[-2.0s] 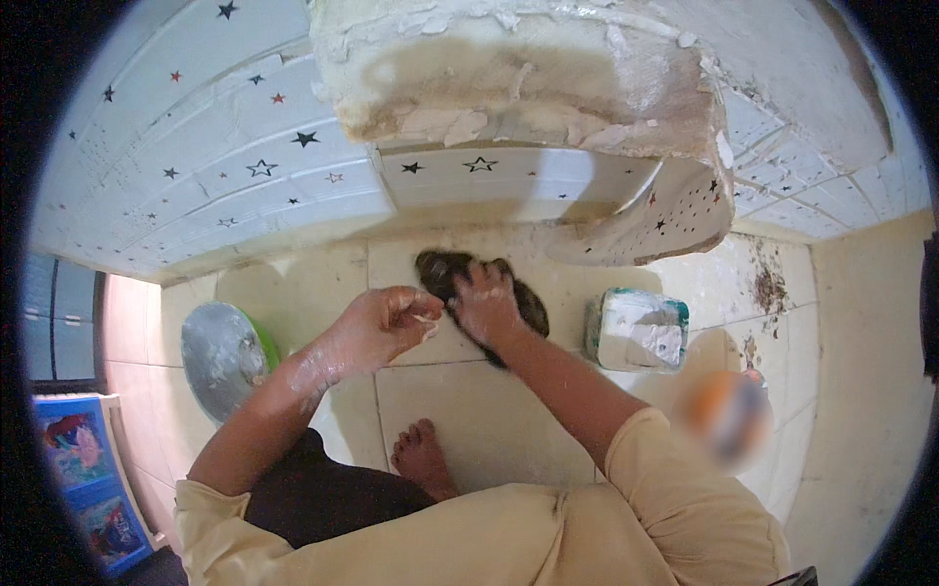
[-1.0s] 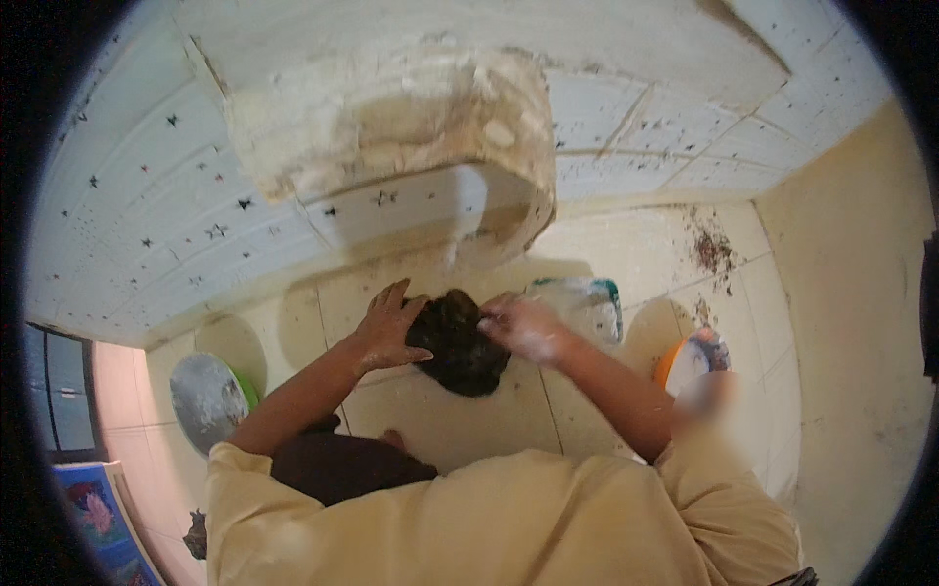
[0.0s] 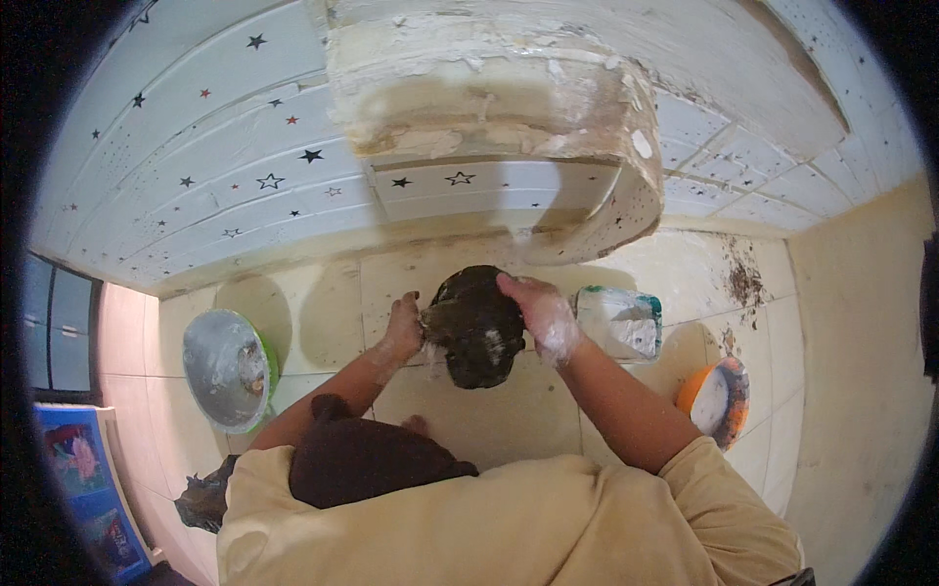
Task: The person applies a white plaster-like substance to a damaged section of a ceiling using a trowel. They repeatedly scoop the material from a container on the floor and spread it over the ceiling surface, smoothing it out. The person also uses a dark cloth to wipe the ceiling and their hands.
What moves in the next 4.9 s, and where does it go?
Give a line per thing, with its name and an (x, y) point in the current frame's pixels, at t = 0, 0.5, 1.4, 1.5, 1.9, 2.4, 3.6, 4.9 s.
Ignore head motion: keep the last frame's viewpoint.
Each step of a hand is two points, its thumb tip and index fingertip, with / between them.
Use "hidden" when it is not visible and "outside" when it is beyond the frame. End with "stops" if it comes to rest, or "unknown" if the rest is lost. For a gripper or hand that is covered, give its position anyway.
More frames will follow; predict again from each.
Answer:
dark wet cloth: (475, 325) (446, 275) (403, 260) (417, 303) (412, 272) (455, 302) (447, 268) (465, 307)
left hand: (426, 310)/(417, 296) (457, 310)/(452, 299) (400, 271)/(414, 270) (389, 271)/(413, 266) (399, 264)/(424, 261) (372, 249)/(388, 266) (438, 254)/(447, 257) (412, 224)/(414, 228)
right hand: (499, 280)/(492, 293) (463, 229)/(455, 241) (406, 299)/(402, 268) (438, 265)/(441, 241) (422, 279)/(423, 259) (448, 262)/(459, 256) (372, 310)/(388, 277) (460, 260)/(467, 254)

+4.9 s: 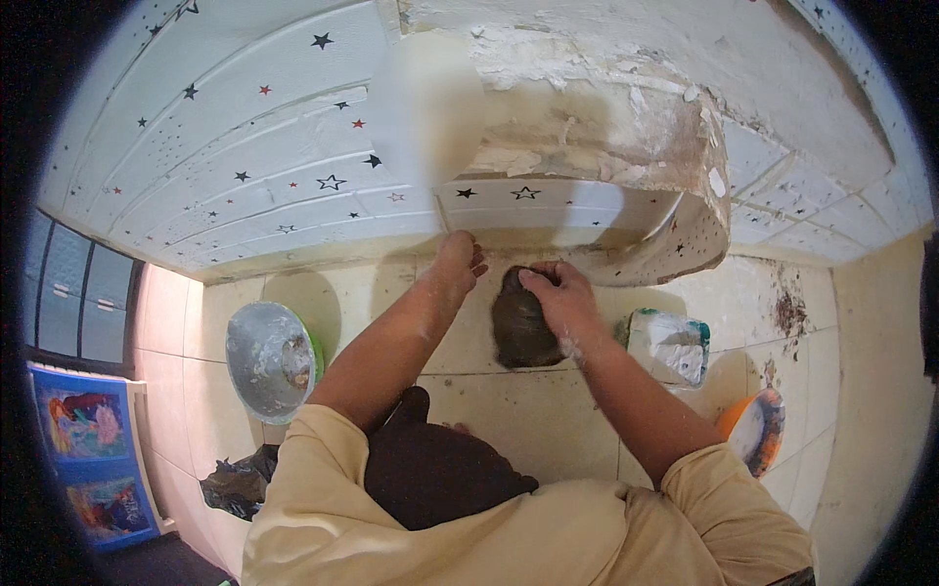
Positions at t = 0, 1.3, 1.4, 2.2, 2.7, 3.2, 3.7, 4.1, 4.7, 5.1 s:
dark wet cloth: (522, 322) (519, 332) (520, 333) (517, 318) (559, 322) (480, 318) (489, 325) (520, 359) stops
left hand: (472, 232)/(474, 237) (483, 277)/(468, 267) (478, 270)/(465, 266) (451, 286)/(479, 283) (472, 290)/(502, 278) (433, 286)/(465, 279) (481, 303)/(488, 303) (456, 328)/(437, 305) (444, 328)/(438, 299) (457, 348)/(452, 318)
right hand: (522, 276)/(528, 269) (528, 281)/(537, 278) (532, 283)/(540, 281) (477, 315)/(488, 288) (489, 239)/(485, 231) (504, 388)/(504, 353) (490, 322)/(494, 298) (570, 385)/(573, 360) (691, 361)/(693, 346) (687, 354)/(691, 342)

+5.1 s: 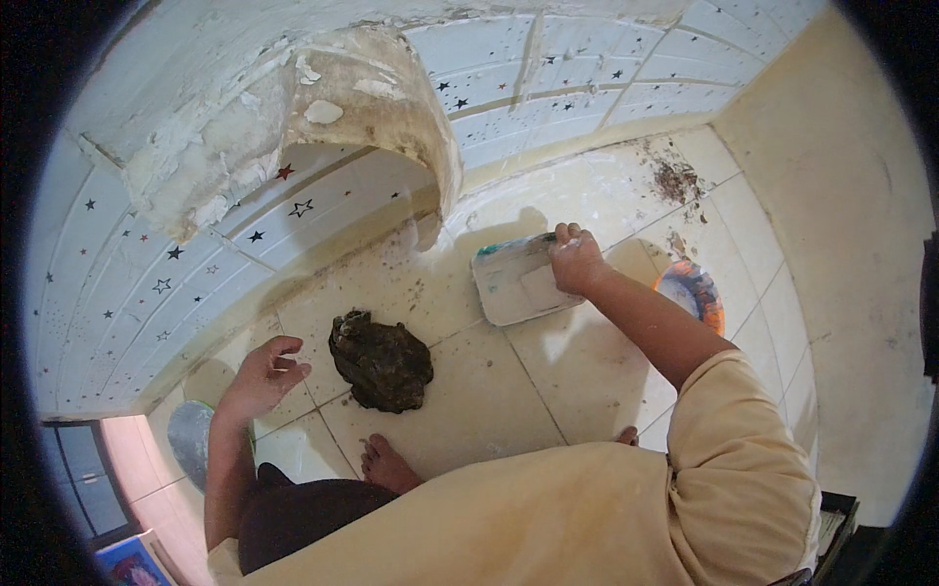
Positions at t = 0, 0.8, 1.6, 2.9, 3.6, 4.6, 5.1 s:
flat plaster-covered scraper: (544, 283) (570, 254) (725, 205) (558, 294) (518, 275) (544, 291) (549, 300)
teal rectangular plaster tray: (524, 278) (529, 284) (600, 252) (561, 274) (562, 281) (583, 291) (581, 292)
orange water dipper: (690, 297) (690, 297) (690, 297) (690, 297) (690, 297) (712, 282) (695, 258)
left hand: (307, 371)/(300, 347) (484, 289)/(475, 290) (535, 300)/(522, 286) (541, 285)/(530, 298) (517, 262)/(506, 261) (540, 275)/(523, 280) (539, 280)/(518, 283)
right hand: (563, 268)/(563, 256) (582, 233)/(582, 237) (755, 201)/(755, 185) (618, 289)/(614, 288) (675, 311)/(684, 304) (742, 307)/(739, 300) (732, 283)/(729, 279)

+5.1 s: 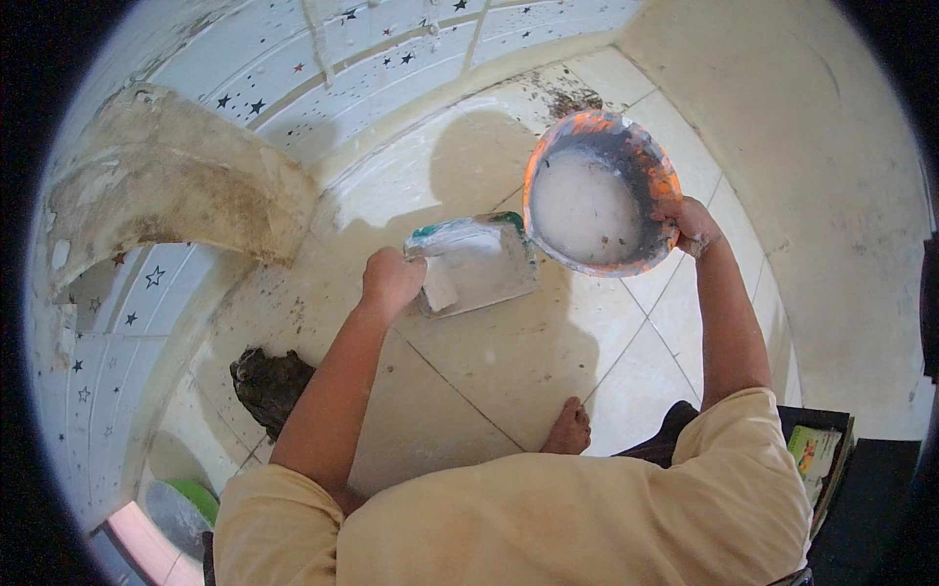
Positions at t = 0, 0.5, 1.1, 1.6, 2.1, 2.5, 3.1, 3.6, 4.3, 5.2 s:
flat plaster-covered scraper: (437, 283) (439, 285) (442, 282) (439, 285) (434, 289) (442, 283) (467, 257) (498, 255) (531, 217) (538, 208)
orange water dipper: (603, 193) (586, 194) (580, 192) (578, 198) (612, 223) (617, 261) (609, 270) stops
left hand: (418, 263)/(400, 272) (423, 267)/(411, 277) (424, 265)/(412, 276) (425, 266)/(411, 279) (431, 270)/(412, 281) (436, 260)/(415, 276) (456, 229)/(425, 247) (269, 393)/(261, 365) (177, 556)/(189, 583) outside
right hand: (657, 212)/(653, 208) (650, 206)/(649, 204) (643, 202)/(642, 202) (639, 207)/(637, 208) (658, 247)/(657, 242) (650, 277)/(651, 279) (466, 268)/(477, 249) (522, 260)/(530, 251) (552, 209)/(555, 204) (550, 199)/(547, 195)

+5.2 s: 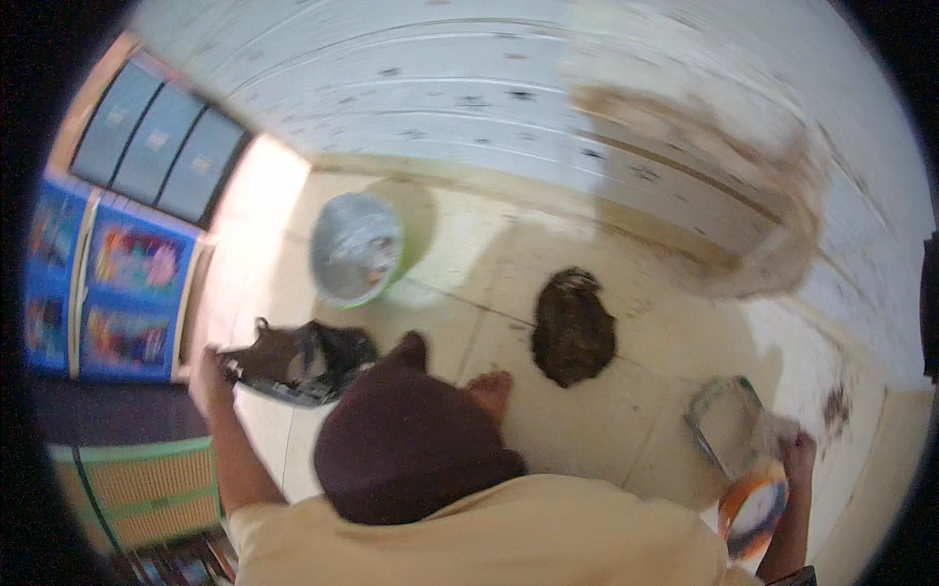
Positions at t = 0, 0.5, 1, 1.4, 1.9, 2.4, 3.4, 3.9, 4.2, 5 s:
flat plaster-covered scraper: (775, 437) (767, 442) (773, 437) (781, 435) (764, 415) hidden hidden hidden hidden (629, 378)
black plastic bag of powder: (298, 362) (265, 315) (562, 345) (748, 440) (672, 396) (662, 401) (660, 408) (667, 413) (664, 412) (664, 387)
left hand: (213, 346)/(223, 348) (116, 288)/(114, 262) (154, 223)/(199, 176) (772, 350)/(741, 376) (684, 374)/(684, 374) (677, 415)/(679, 411) (709, 441)/(714, 411) (716, 451)/(695, 446) (713, 425)/(700, 410) (699, 391)/(699, 358)
right hand: (784, 441)/(784, 437) (779, 452)/(779, 447) (786, 449)/(785, 444) (797, 454)/(796, 444) (783, 436)/(780, 423) (642, 395)/(646, 388) (621, 379)/(621, 353) (603, 378)/(601, 354) (601, 383)/(601, 362) (640, 391)/(639, 377)

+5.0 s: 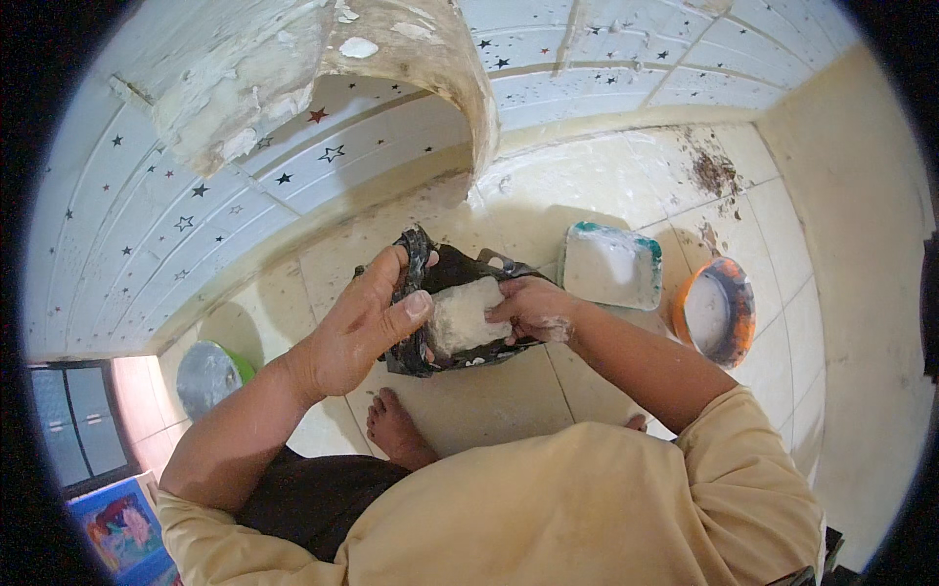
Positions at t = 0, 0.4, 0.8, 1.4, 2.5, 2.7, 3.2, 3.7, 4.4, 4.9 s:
flat plaster-covered scraper: (469, 315) (477, 300) (573, 263) (626, 267) (659, 237) (505, 294) (473, 318) (448, 336) (458, 304) (533, 271)
black plastic bag of powder: (458, 308) (453, 297) (460, 293) (474, 303) (465, 304) (451, 307) (429, 312) (422, 321) (433, 302) (436, 297)
left hand: (432, 298)/(444, 262) (394, 247)/(419, 247) (382, 226)/(414, 232) (396, 262)/(403, 258) (393, 279)/(426, 265) (399, 283)/(429, 267) (408, 314)/(442, 286) (396, 321)/(429, 289) (365, 263)/(407, 262) (376, 304)/(396, 246)
right hand: (487, 317)/(479, 307) (503, 299)/(491, 288) (608, 263)/(585, 248) (651, 270)/(650, 259) (683, 237)/(671, 229) (545, 293)/(537, 278) (463, 325)/(449, 309) (446, 341)/(437, 327) (482, 303)/(472, 295) (573, 264)/(552, 252)

